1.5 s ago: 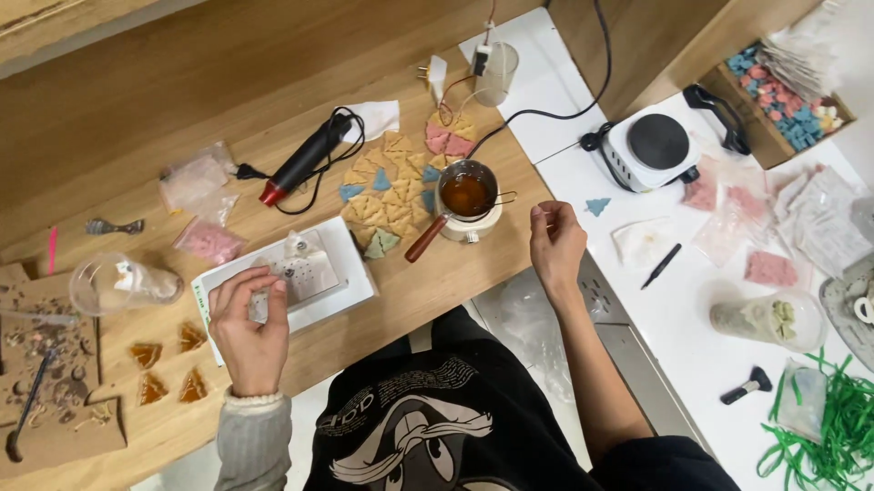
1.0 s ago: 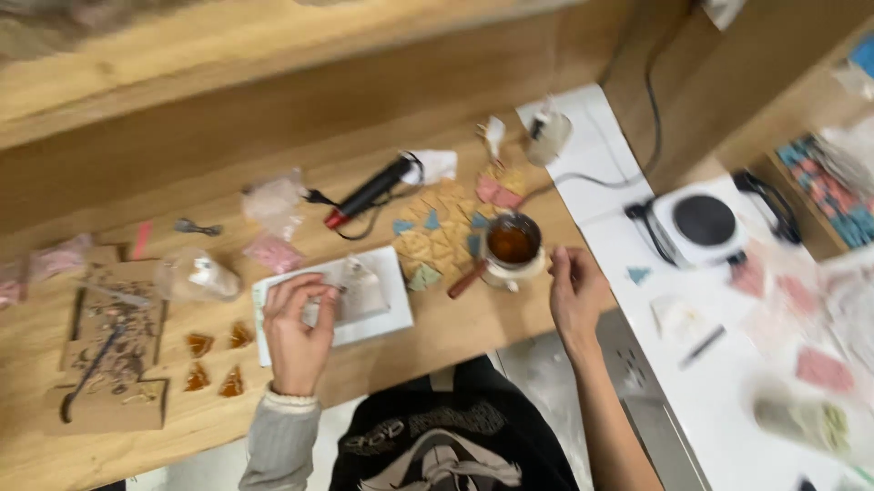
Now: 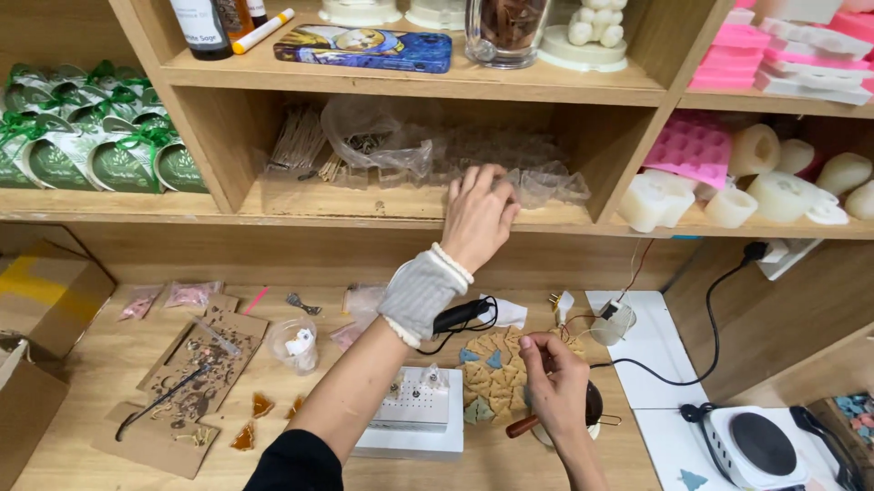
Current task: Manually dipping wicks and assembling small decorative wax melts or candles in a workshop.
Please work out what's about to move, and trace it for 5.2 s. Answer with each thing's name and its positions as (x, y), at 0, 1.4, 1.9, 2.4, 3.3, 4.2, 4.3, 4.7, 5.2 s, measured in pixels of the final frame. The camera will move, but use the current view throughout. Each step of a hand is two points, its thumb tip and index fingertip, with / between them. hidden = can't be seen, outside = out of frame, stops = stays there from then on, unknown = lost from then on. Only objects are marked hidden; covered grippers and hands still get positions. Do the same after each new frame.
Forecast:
clear plastic tree-shaped mold: (509, 181) (400, 415) (478, 400) (482, 407) (491, 422) (512, 398) (516, 393) (535, 380) (550, 369)
metal spoon with wire handle: (606, 420) (606, 420) (568, 402) (558, 392) (565, 388) (575, 384) (577, 381) (584, 359) (584, 360)
left hand: (516, 211)/(510, 202) (415, 431)/(400, 393) (492, 421)/(485, 375) (496, 430)/(492, 384) (508, 445)/(499, 399) (524, 416)/(515, 383) (526, 409)/(515, 379) (543, 393)/(527, 351) (556, 381)/(539, 343)
right hand: (524, 340)/(524, 343) (462, 373)/(465, 360) (588, 398)/(602, 408) (574, 387)/(574, 383) outside (586, 401)/(593, 424) (592, 401)/(598, 426) (622, 380)/(609, 412) (620, 385)/(613, 418)

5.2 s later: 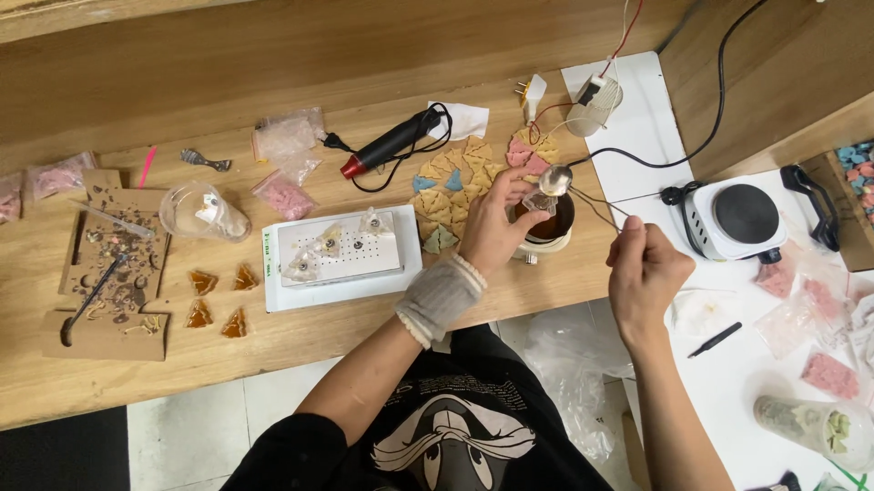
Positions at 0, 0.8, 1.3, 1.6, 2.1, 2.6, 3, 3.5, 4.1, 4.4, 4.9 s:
clear plastic tree-shaped mold: (538, 203) (355, 271) (353, 265) (368, 264) stops
metal spoon with wire handle: (583, 195) (546, 234) (544, 235) (562, 233) stops
black tweezers: (716, 340) (716, 340) (716, 340) (716, 340) (717, 334) (681, 275) (639, 211) (592, 196) (573, 192) (576, 192) (617, 202)
left hand: (545, 217)/(522, 173) (365, 283)/(341, 266) (367, 277)/(344, 262) (391, 278)/(366, 257) (474, 273)/(464, 251) (460, 263)/(452, 246) (426, 262)/(416, 245) (408, 263)/(398, 246) (411, 265)/(400, 248) (408, 265)/(397, 249) (404, 269)/(393, 253)
right hand: (629, 217)/(616, 254) (576, 233)/(561, 259) (569, 237)/(562, 268) (658, 296)/(658, 305) (701, 332)/(705, 345) (684, 285)/(670, 274) (625, 223)/(620, 210) (578, 203)/(580, 200) (569, 197)/(575, 195) (570, 198)/(584, 202) (610, 198)/(610, 201)

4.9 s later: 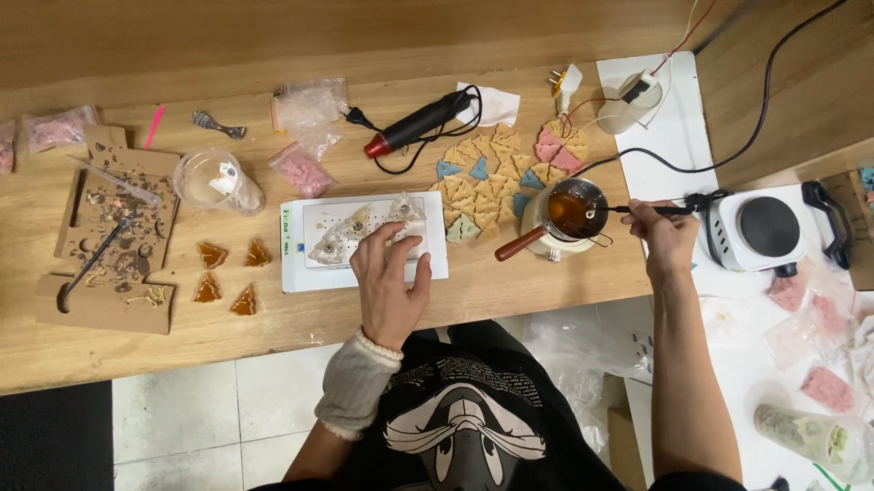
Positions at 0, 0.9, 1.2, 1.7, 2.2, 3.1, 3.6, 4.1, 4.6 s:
black tweezers: (647, 210) (462, 230) (446, 239) (440, 240) (430, 246) (427, 236) (429, 235) (444, 236) (442, 238)
short wick with round metal tab: (591, 211) (410, 240) (405, 246) stops
left hand: (427, 260)/(417, 243) (381, 270)/(361, 248) (405, 268)/(384, 247) (412, 265)/(388, 247) (412, 265)/(389, 248) (409, 263)/(388, 247) (409, 263)/(387, 244) (376, 257)/(387, 235) (393, 246)/(392, 244)
right hand: (634, 205)/(634, 208) (457, 224)/(458, 229) (438, 235)/(441, 239) (433, 243)/(434, 236) (423, 248)/(428, 244) (418, 234)/(426, 234) (422, 230)/(428, 235) (441, 232)/(439, 233) (437, 233)/(437, 234)

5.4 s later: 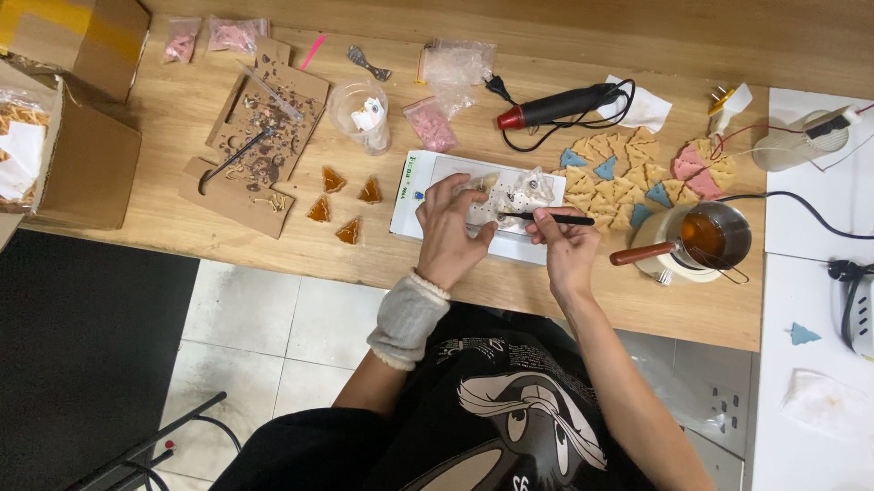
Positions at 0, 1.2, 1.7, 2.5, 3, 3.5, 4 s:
black tweezers: (546, 217) (658, 232) (775, 288) (845, 316) (842, 315) (841, 320) (741, 274)
left hand: (491, 229)/(483, 201) (488, 211)/(497, 205) (613, 211)/(630, 211) (724, 212)/(726, 215) (726, 221)/(729, 223) (722, 220)/(722, 213) (705, 220)/(684, 218)
right hand: (538, 211)/(537, 213) (655, 225)/(651, 223) (787, 285)/(780, 275) (857, 322)/(851, 310) (855, 322)/(848, 312) (854, 323)/(844, 314) (725, 264)/(727, 284)

